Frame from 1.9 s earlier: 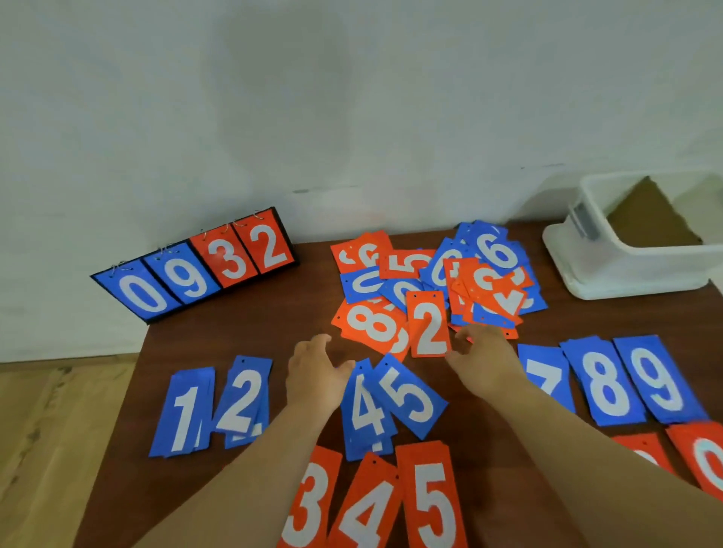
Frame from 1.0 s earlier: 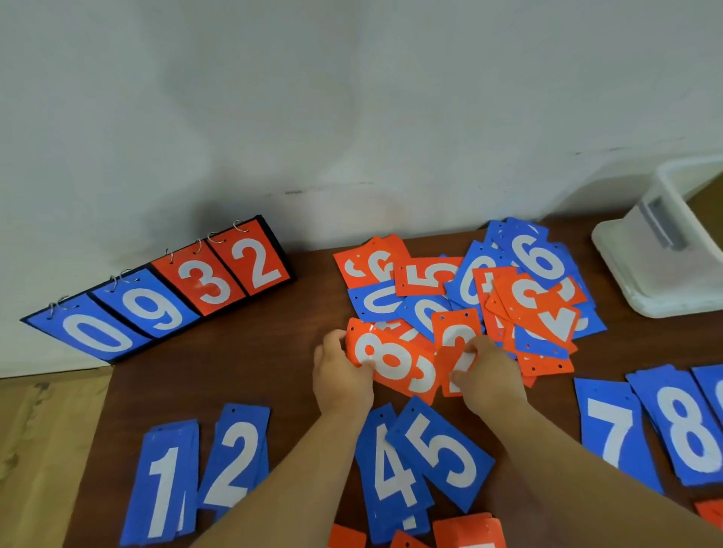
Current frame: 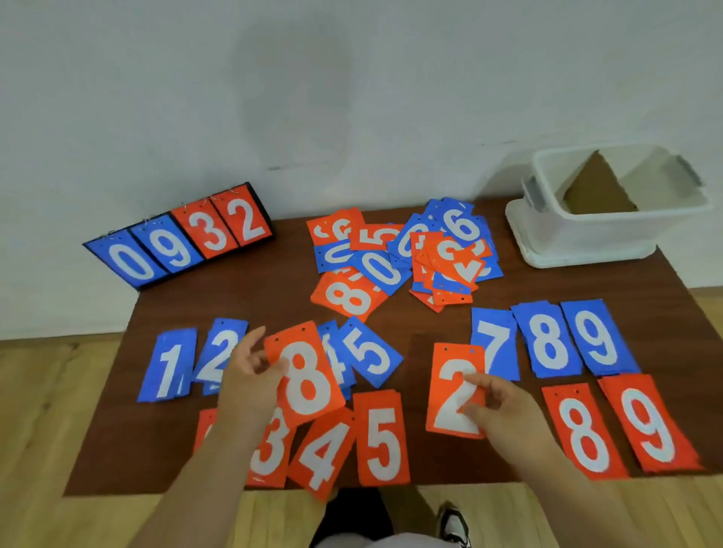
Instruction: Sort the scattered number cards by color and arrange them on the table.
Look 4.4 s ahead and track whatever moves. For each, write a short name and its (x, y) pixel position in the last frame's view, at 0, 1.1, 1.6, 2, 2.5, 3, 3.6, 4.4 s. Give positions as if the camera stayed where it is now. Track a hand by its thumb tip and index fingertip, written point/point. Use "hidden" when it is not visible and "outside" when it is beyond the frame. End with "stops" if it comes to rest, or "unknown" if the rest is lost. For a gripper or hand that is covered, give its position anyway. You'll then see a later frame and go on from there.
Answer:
red number 2 card: (456, 390) (215, 445) (211, 432) stops
red number 8 card: (303, 374) (89, 481) (279, 421) (514, 443) (590, 433) (584, 425) stops
red number 3 card: (447, 251) (447, 251) (447, 251) (447, 251) (447, 251) (447, 251) (447, 251) (417, 266)
left hand: (287, 360)/(267, 327) (69, 462)/(53, 437) (271, 397)/(269, 361) (489, 419)/(498, 384) (579, 406)/(560, 383) (517, 371)/(490, 347) (353, 293)/(318, 286) (321, 280)/(316, 273)
right hand: (465, 404)/(463, 377) (196, 457)/(213, 433) (297, 422)/(293, 411) (536, 445)/(531, 432) (611, 428)/(592, 414) (583, 382)/(576, 361) (458, 283)/(464, 271) (414, 274)/(410, 257)

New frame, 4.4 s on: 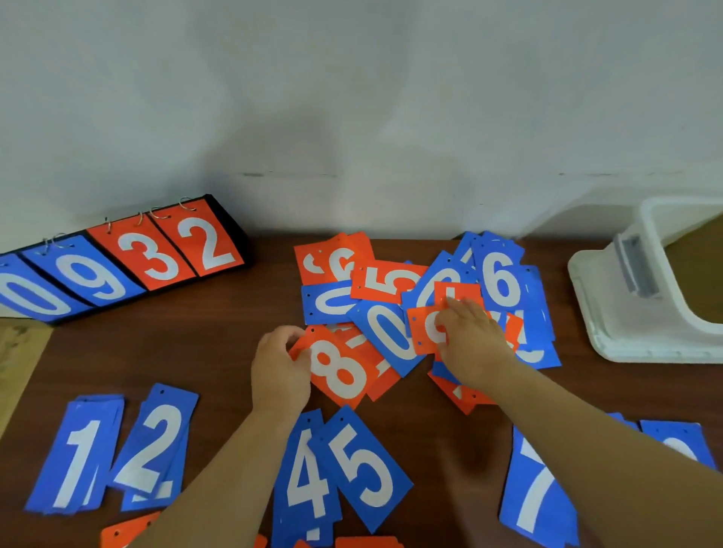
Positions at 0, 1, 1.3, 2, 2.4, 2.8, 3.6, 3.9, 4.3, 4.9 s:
red number 8 card: (336, 367) (330, 359) (406, 426) outside outside outside outside outside outside outside
red number 3 card: (444, 329) (473, 314) (481, 417) outside outside outside outside stops
left hand: (310, 344)/(304, 332) (298, 306)/(291, 298) (378, 354)/(371, 343) outside outside outside outside/(222, 511) outside/(417, 520) outside outside
right hand: (440, 343)/(436, 315) (502, 302)/(496, 296) (525, 404)/(514, 398) outside outside outside outside outside outside outside

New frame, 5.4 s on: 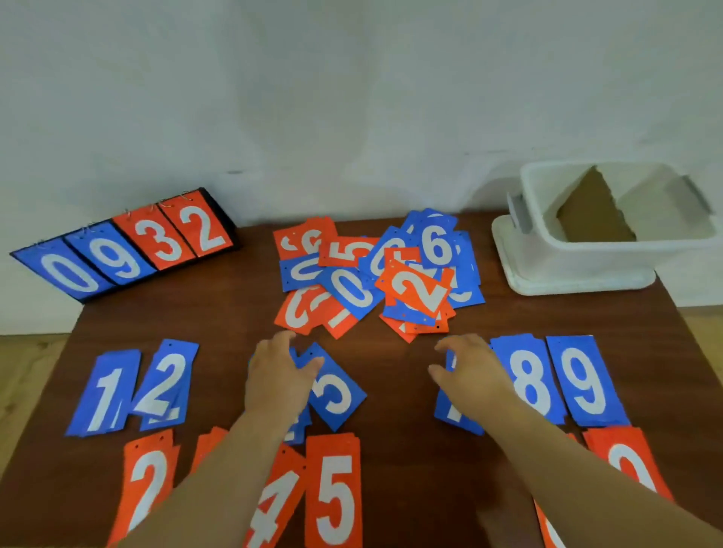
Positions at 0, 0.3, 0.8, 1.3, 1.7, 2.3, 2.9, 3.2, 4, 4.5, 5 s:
red number 0 card: (298, 308) (298, 308) (295, 308) (230, 310) (244, 410) (156, 499) outside (23, 495) stops
red number 2 card: (415, 289) (405, 285) (413, 288) (396, 293) (392, 393) (296, 453) (125, 488) (139, 485) stops
left hand: (320, 357)/(292, 334) (293, 317)/(263, 299) (304, 313)/(284, 292) (216, 320)/(215, 307) (227, 433)/(219, 405) (131, 533)/(125, 499) outside outside (104, 482)/(91, 449) (283, 447)/(261, 405) (312, 342)/(288, 314)
right hand: (432, 364)/(436, 346) (403, 303)/(413, 290) (398, 295)/(420, 282) (405, 293)/(403, 280) (410, 410)/(405, 388) (312, 472)/(305, 452) (132, 499)/(124, 483) (141, 495)/(150, 466) (215, 485)/(246, 442) (437, 471)/(460, 428) (425, 367)/(441, 348)

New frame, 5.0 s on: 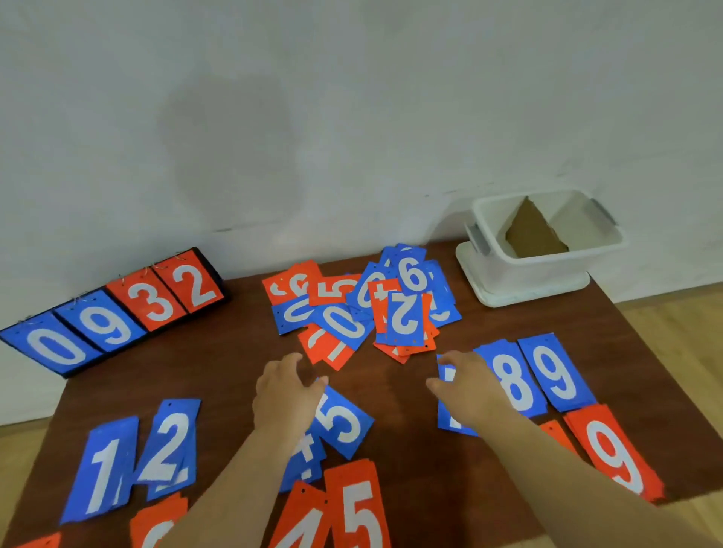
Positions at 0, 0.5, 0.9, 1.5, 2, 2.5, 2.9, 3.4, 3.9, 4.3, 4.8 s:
blue number 0 card: (342, 323) (344, 323) (344, 324) (343, 322) (378, 369) (445, 464) (299, 465) (5, 512) (66, 467) (78, 470) (59, 465)
blue number 2 card: (403, 318) (405, 314) (416, 314) (434, 308) (467, 365) (434, 411) (308, 429) (158, 438) (173, 437) (184, 441) (177, 435)
left hand: (324, 373)/(297, 351) (338, 315)/(320, 303) (335, 320)/(322, 307) (340, 321)/(327, 303) (365, 364)/(372, 342) (435, 442)/(424, 406) (294, 455)/(276, 429) outside (24, 474)/(46, 445) (58, 468)/(59, 447) (156, 454)/(137, 421)
right hand: (428, 379)/(438, 361) (394, 328)/(418, 317) (412, 329)/(424, 317) (444, 322)/(442, 310) (501, 363)/(483, 349) (465, 372)/(477, 356) (326, 432)/(329, 417) (171, 428)/(157, 420) (171, 430)/(167, 416) (169, 437)/(179, 418) (245, 436)/(271, 389)

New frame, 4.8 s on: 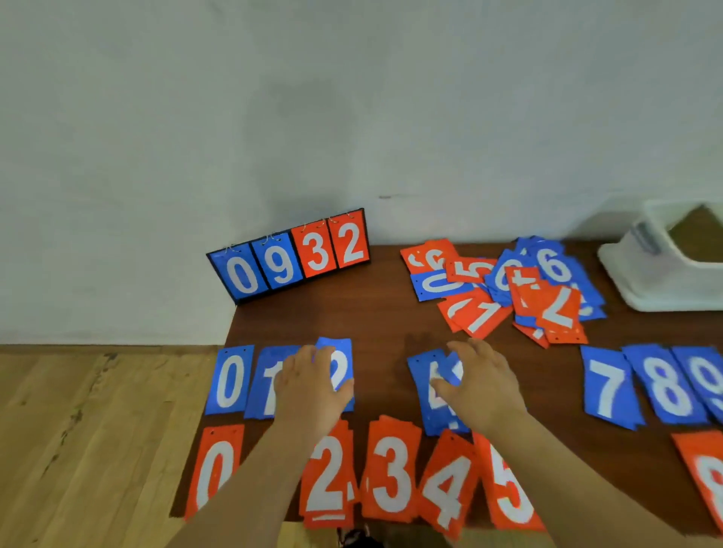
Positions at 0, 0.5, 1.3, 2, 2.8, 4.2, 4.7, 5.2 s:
red number 5 card: (471, 269) (471, 269) (476, 272) (461, 284) (650, 332) (475, 336) (495, 400) (497, 458)
red number 7 card: (558, 307) (558, 307) (558, 309) (565, 318) (703, 365) (528, 400) (532, 440) (610, 443)
left hand: (350, 376)/(329, 346) (550, 405)/(509, 356) (485, 278)/(468, 257) (465, 269)/(463, 251) (715, 352)/(708, 326) (490, 387)/(505, 367) (511, 412)/(521, 388) (509, 451)/(514, 426)
right hand: (433, 377)/(450, 342) (672, 413)/(686, 373) (555, 305)/(567, 281) (560, 315)/(572, 280) outside/(721, 308) (561, 404)/(572, 394) (564, 431)/(575, 424) (639, 435)/(638, 419)

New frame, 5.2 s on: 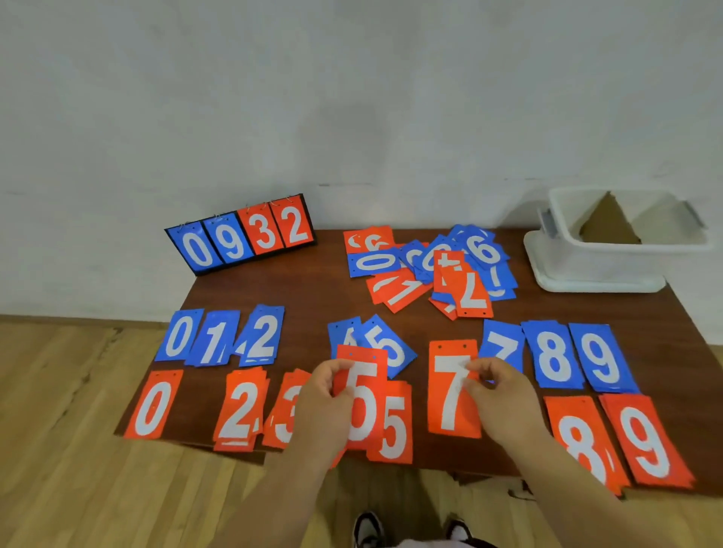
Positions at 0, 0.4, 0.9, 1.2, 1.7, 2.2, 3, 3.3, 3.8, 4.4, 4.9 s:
red number 5 card: (360, 397) (388, 426) (386, 430) (391, 429) (391, 429) (391, 429) (391, 429) (391, 429) (391, 429) (391, 429) hidden
red number 7 card: (454, 388) (489, 430) (498, 433) stops
red number 1 card: (402, 292) (402, 292) (402, 292) (402, 292) (402, 292) (404, 287) (385, 299) (383, 296) (488, 277) (492, 299) (516, 362)
red number 7 card: (471, 293) (471, 293) (471, 293) (471, 293) (471, 293) (468, 290) (475, 300) (479, 287) (530, 318) (546, 324) (602, 352)
left hand: (347, 380)/(351, 360) (391, 410)/(391, 391) (396, 422)/(391, 402) (414, 407)/(394, 384) (390, 327)/(374, 303) (404, 294)/(393, 273) (376, 299)/(381, 293) (375, 303)/(379, 291) (485, 326)/(489, 307) (513, 331)/(504, 320) (503, 367)/(513, 337)
right hand: (466, 377)/(464, 363) (505, 417)/(501, 407) (508, 425)/(516, 410) (504, 405)/(514, 380) (473, 325)/(484, 306) (458, 305)/(482, 302) (491, 309)/(490, 302) (499, 293)/(494, 283) (524, 277)/(523, 260) (542, 335)/(546, 318) (620, 359)/(608, 337)

